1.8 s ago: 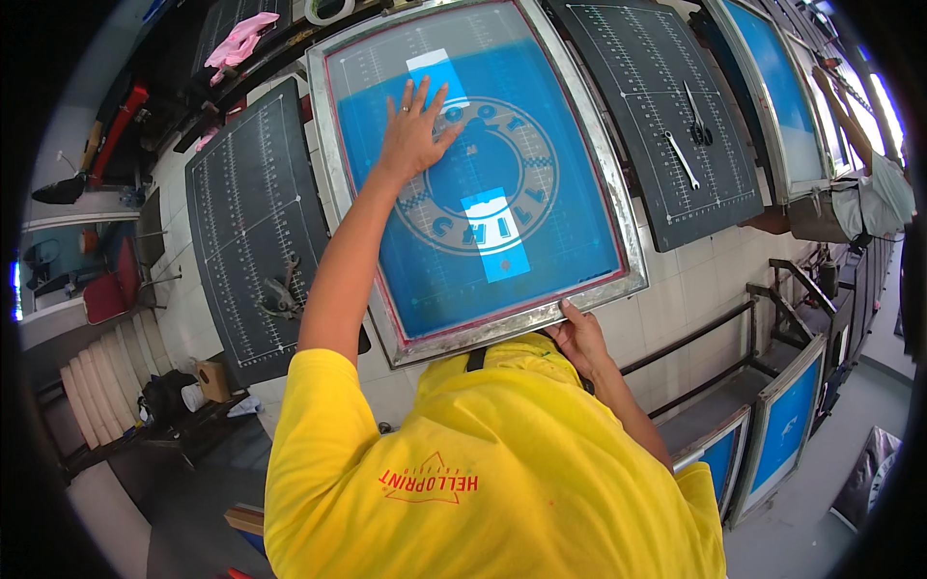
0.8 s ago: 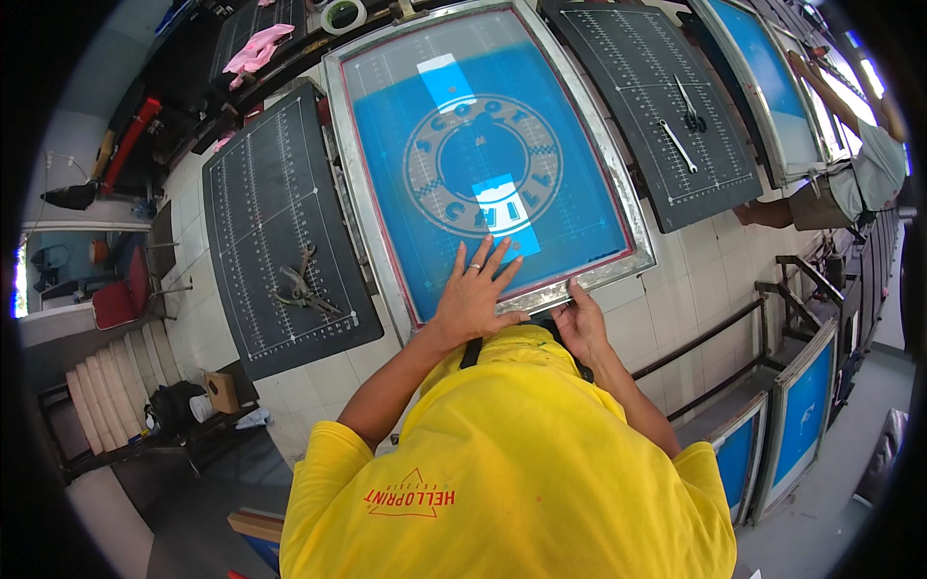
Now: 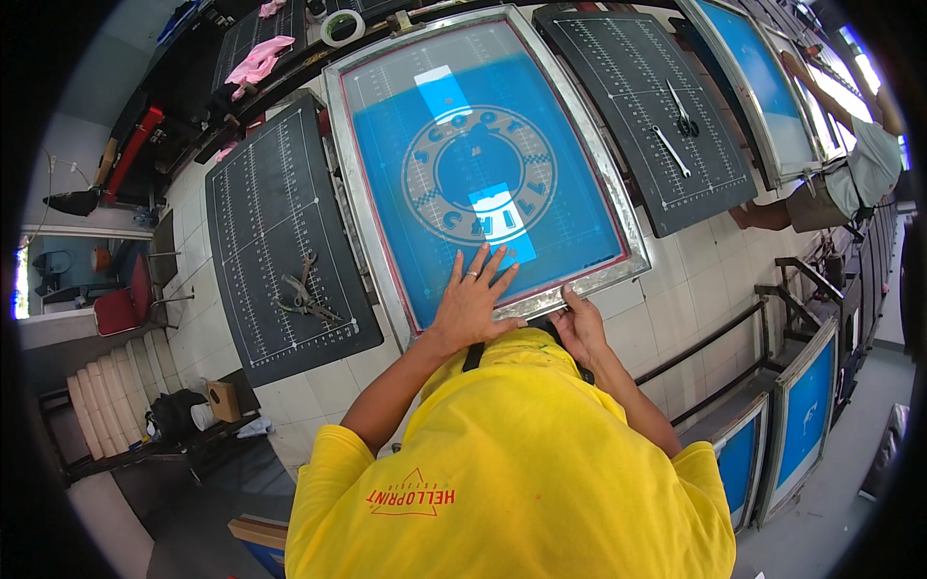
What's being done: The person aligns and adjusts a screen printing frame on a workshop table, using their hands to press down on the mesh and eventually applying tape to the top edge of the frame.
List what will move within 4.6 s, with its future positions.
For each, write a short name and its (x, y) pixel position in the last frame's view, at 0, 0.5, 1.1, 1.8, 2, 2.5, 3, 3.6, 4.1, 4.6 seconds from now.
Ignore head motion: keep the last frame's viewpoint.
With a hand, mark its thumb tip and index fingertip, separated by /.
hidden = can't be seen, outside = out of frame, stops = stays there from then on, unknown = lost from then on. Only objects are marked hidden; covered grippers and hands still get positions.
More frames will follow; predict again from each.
right hand: (567, 285)/(559, 286) (569, 285)/(555, 289) outside/(648, 504) outside/(509, 485) (566, 571)/(513, 470) outside/(555, 475) unknown

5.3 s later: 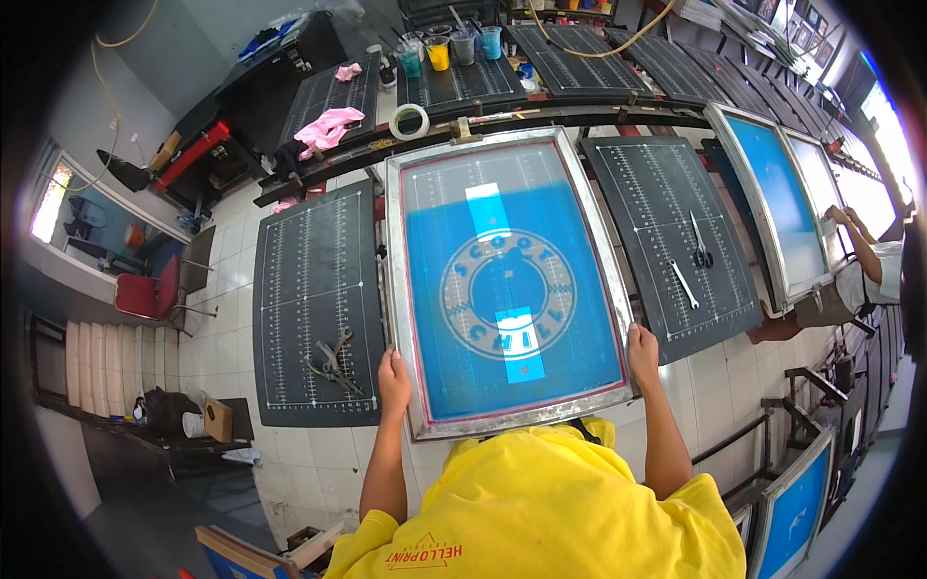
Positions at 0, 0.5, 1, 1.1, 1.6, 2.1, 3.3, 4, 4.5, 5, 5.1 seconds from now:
left hand: (394, 353)/(394, 345) (395, 354)/(395, 347) (396, 355)/(397, 347) (397, 355)/(397, 347) (396, 356)/(398, 348) (397, 357)/(394, 345) (398, 357)/(393, 343) (478, 278)/(469, 249) (514, 261)/(505, 230) stops

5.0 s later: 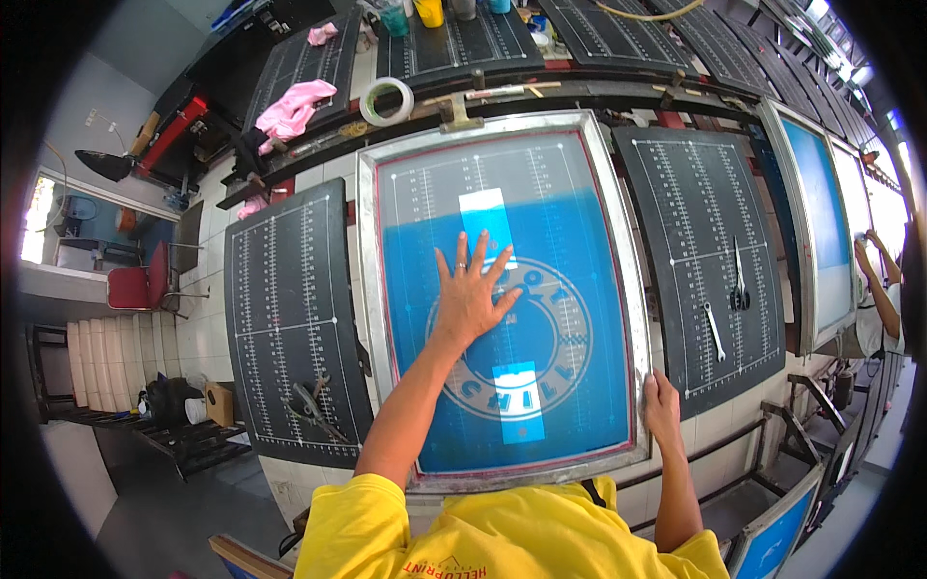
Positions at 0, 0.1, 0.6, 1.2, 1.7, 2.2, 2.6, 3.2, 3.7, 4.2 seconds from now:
right hand: (652, 379)/(648, 373) (649, 379)/(648, 372) (638, 446)/(658, 423) (520, 485)/(529, 440) (522, 489)/(527, 440) unknown

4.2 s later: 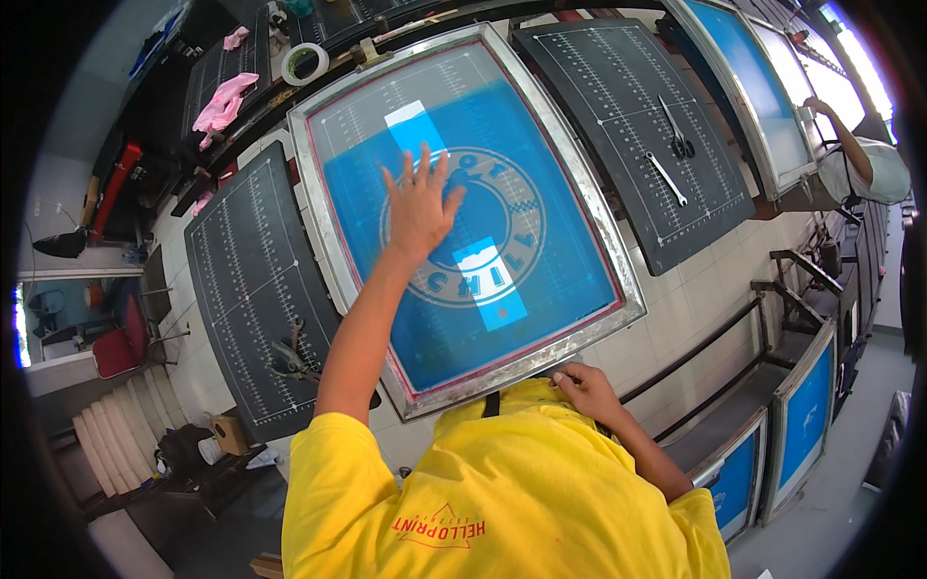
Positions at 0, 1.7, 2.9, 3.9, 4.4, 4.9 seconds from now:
left hand: (463, 196)/(447, 159) (501, 357)/(513, 318) (458, 189)/(439, 151) (460, 185)/(440, 149) unknown
right hand: (555, 380)/(552, 378) (529, 360)/(525, 318) (523, 367)/(518, 314) (535, 340)/(527, 296) (571, 118)/(569, 122) (555, 67)/(538, 89)

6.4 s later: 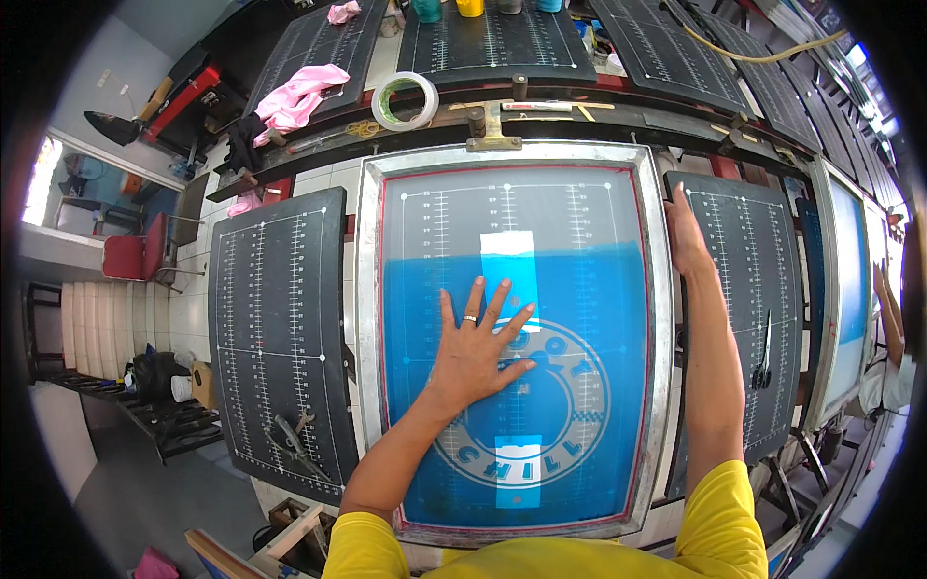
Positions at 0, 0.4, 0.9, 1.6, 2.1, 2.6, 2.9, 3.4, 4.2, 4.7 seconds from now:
silver combination wrench: (730, 411) (730, 411) (730, 411) (730, 411) (729, 405) (721, 399) (726, 382) (688, 272) (682, 130) (653, 133)
right hand: (668, 185)/(637, 199) (683, 252)/(690, 230) (531, 531)/(531, 503) (528, 524)/(528, 498) (713, 423)/(725, 410) (724, 411)/(728, 411) (724, 395)/(721, 396) (687, 285)/(677, 281) (673, 124)/(670, 133) (645, 123)/(650, 138)

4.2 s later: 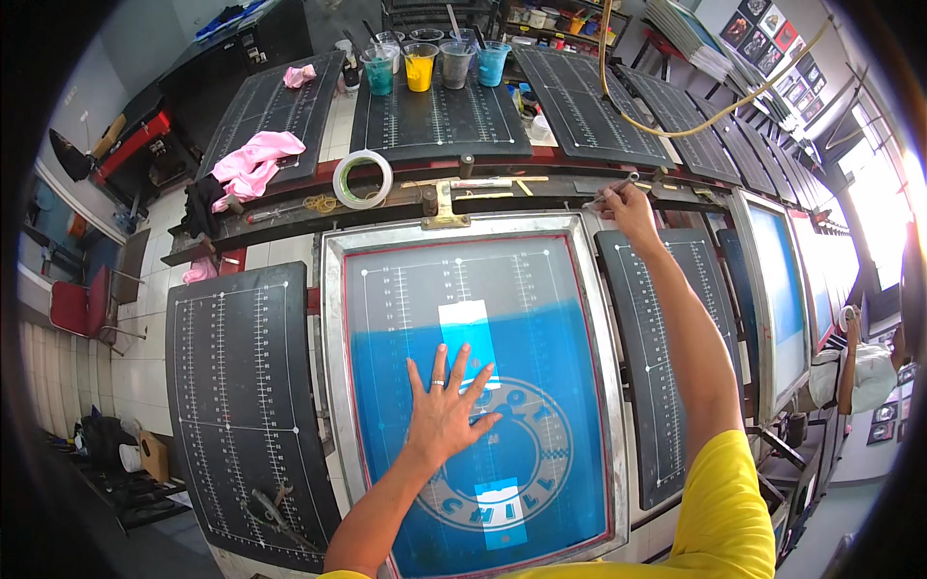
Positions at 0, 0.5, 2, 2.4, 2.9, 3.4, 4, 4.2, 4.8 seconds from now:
silver combination wrench: (611, 193) (585, 197) hidden hidden (591, 205) (579, 206) (592, 200) (580, 193) (579, 206)
right hand: (603, 189)/(601, 196) (578, 190)/(582, 202) (580, 224)/(583, 219) (579, 222)/(583, 218) (587, 212)/(591, 216) (569, 209)/(577, 220) (596, 202)/(602, 200) (575, 207)/(586, 206) (563, 211)/(566, 219)

